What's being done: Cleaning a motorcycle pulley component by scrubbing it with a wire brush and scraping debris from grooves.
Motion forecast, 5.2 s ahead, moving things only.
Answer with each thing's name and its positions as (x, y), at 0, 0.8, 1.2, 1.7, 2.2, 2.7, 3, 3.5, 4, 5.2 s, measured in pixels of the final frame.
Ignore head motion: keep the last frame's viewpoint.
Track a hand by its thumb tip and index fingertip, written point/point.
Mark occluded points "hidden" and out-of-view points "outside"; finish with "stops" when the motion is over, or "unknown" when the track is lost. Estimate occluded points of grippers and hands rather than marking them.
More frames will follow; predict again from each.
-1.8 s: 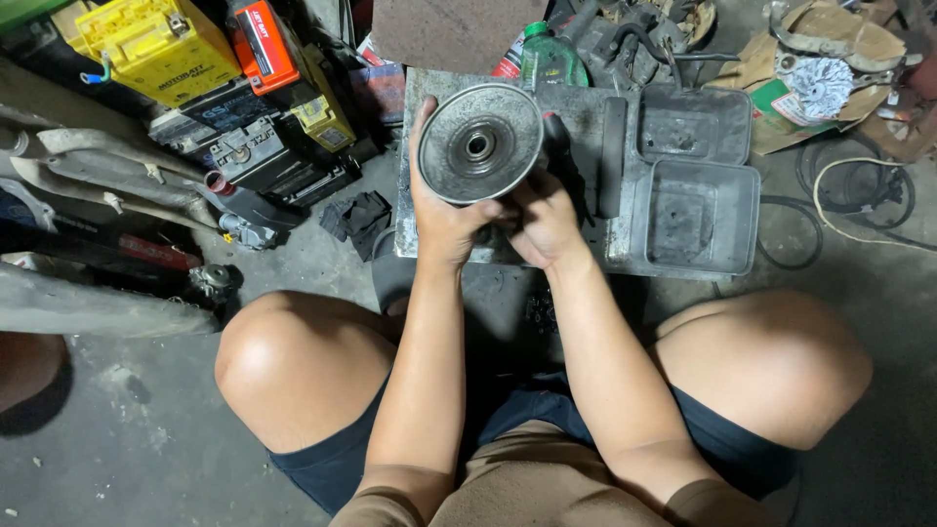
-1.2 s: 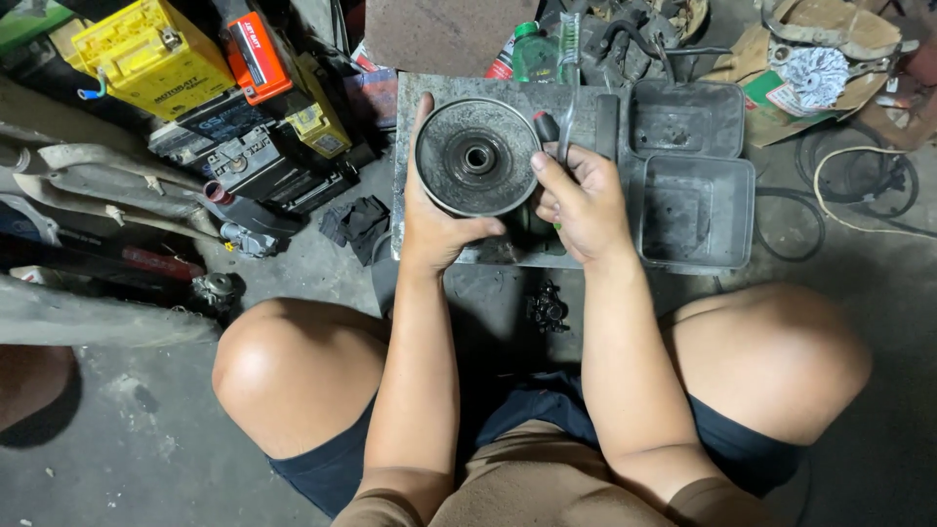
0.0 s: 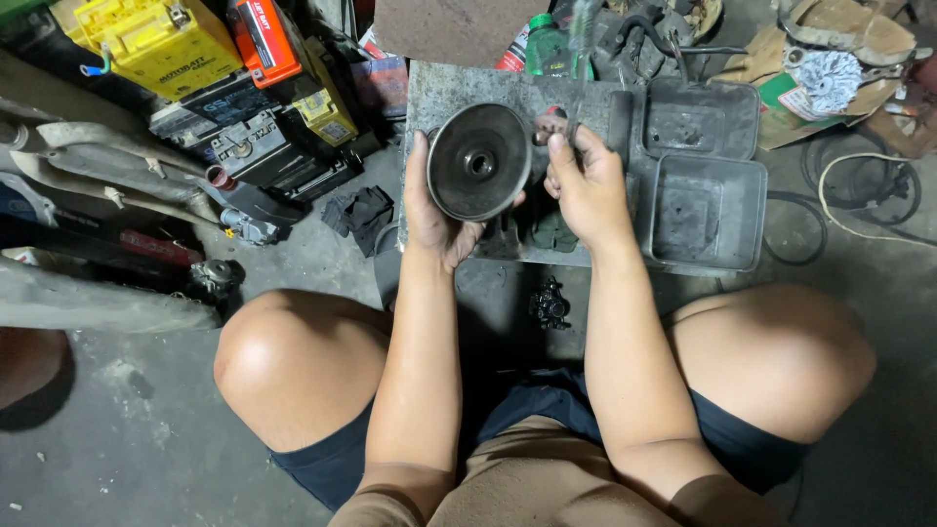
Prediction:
round metal pulley half with shaft: (479, 162) (443, 149) (436, 146) (436, 151) (418, 147) (417, 148) (423, 148) (430, 148) stops
small wire brush with green handle: (574, 105) (526, 154) (508, 172) (495, 171) (477, 202) (491, 197) (495, 194) (507, 185) (500, 186) (495, 208)
left hand: (411, 126)/(478, 127) (426, 168)/(401, 126) (406, 160)/(380, 127) (389, 151)/(392, 140) (377, 159)/(384, 145) (358, 163)/(387, 127) (366, 152)/(399, 123) (385, 148)/(397, 147) (419, 145)/(392, 141) (402, 161)/(389, 139)
right hand: (556, 135)/(540, 124) (525, 191)/(512, 174) (516, 181)/(511, 170) (517, 188)/(504, 185) (503, 213)/(486, 220) (510, 208)/(492, 205) (514, 203)/(497, 196) (519, 196)/(503, 186) (520, 199)/(503, 188) (510, 215)/(496, 213)

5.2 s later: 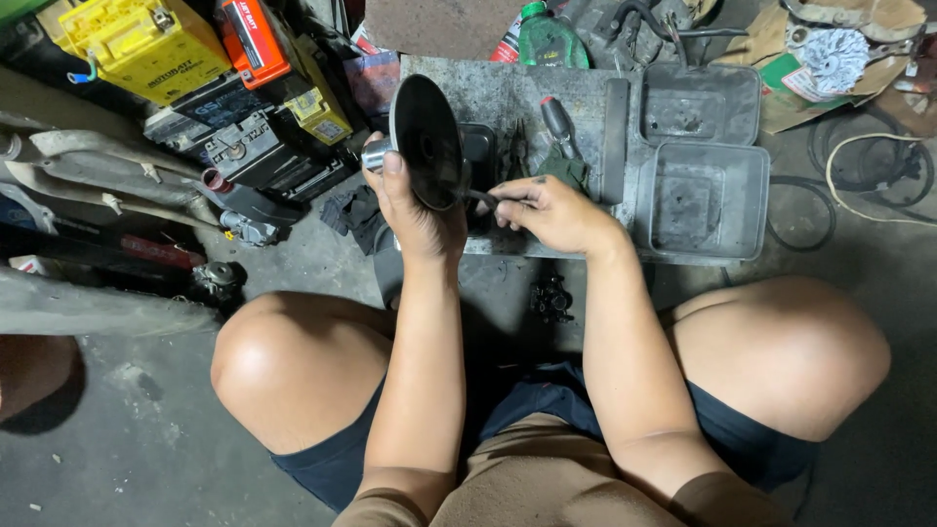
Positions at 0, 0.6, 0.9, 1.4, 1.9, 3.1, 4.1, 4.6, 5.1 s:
small wire brush with green handle: (489, 201) (496, 193) (501, 167) (504, 164) (502, 175) (492, 196) (499, 169) (489, 188) (511, 148)
left hand: (388, 156)/(376, 133) (387, 156)/(378, 132) (384, 161)/(376, 133) (388, 158)/(384, 133) (370, 153)/(389, 134) (360, 151)/(380, 125) (364, 153)/(397, 115) (359, 155)/(390, 114) (354, 161)/(377, 122)
right hand: (504, 208)/(490, 206) (509, 202)/(493, 191) (514, 179)/(502, 166) (518, 177)/(503, 164) (514, 182)/(498, 171) (509, 206)/(496, 195) (509, 183)/(492, 171) (499, 195)/(484, 186) (523, 162)/(511, 146)

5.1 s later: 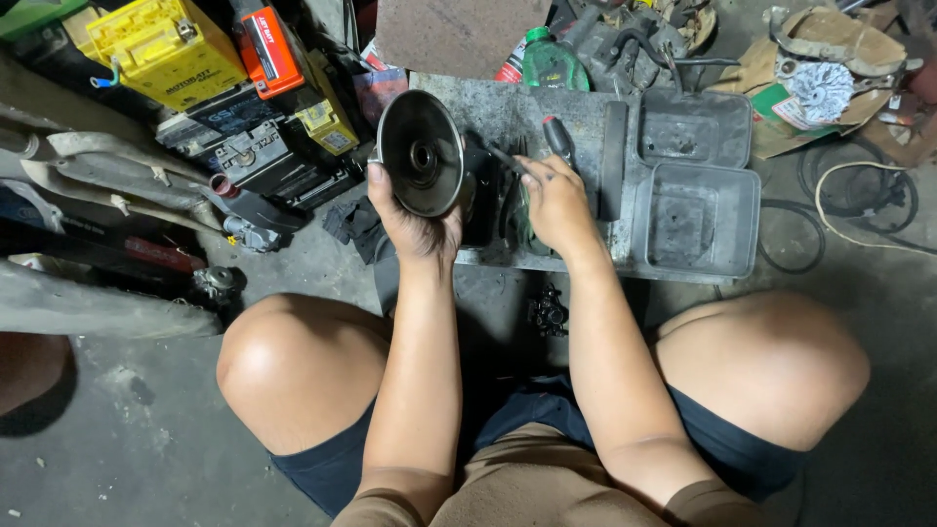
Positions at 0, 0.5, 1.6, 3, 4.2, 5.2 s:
round metal pulley half with shaft: (422, 154) (431, 158) (429, 160) (452, 163) (430, 164) (429, 163)
small wire brush with green handle: (515, 165) (513, 192) (499, 201) (486, 213) (497, 208) (499, 211)
left hand: (369, 167)/(392, 134) (382, 167)/(397, 143) (371, 162)/(401, 134) (396, 163)/(431, 137) (377, 167)/(400, 137) (423, 172)/(375, 154)
right hand: (526, 178)/(515, 163) (513, 198)/(512, 192) (510, 208)/(507, 202) (495, 216)/(491, 229) (504, 214)/(506, 224) (501, 215)/(503, 234)

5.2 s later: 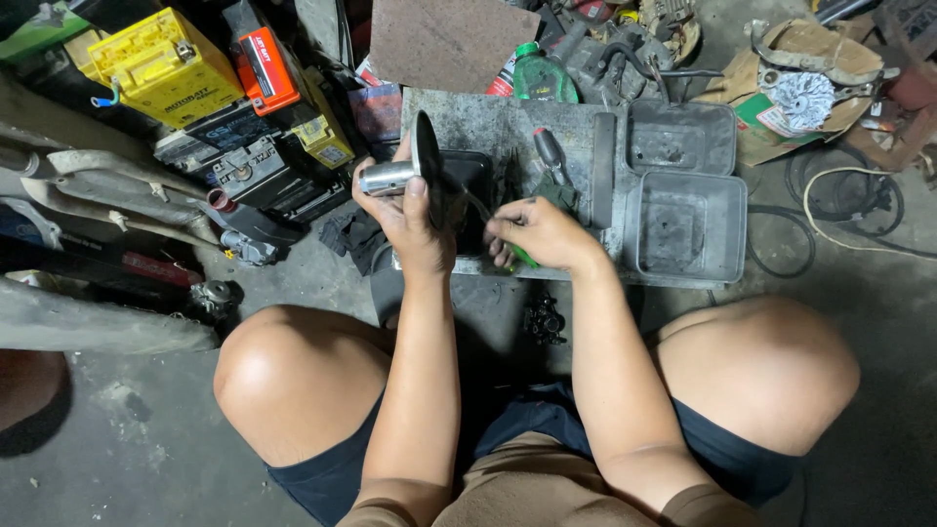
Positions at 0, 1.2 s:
small wire brush with green handle: (489, 218) (503, 184)
left hand: (413, 179)/(366, 164) (375, 181)/(373, 164)
right hand: (491, 222)/(494, 240) (512, 197)/(507, 207)

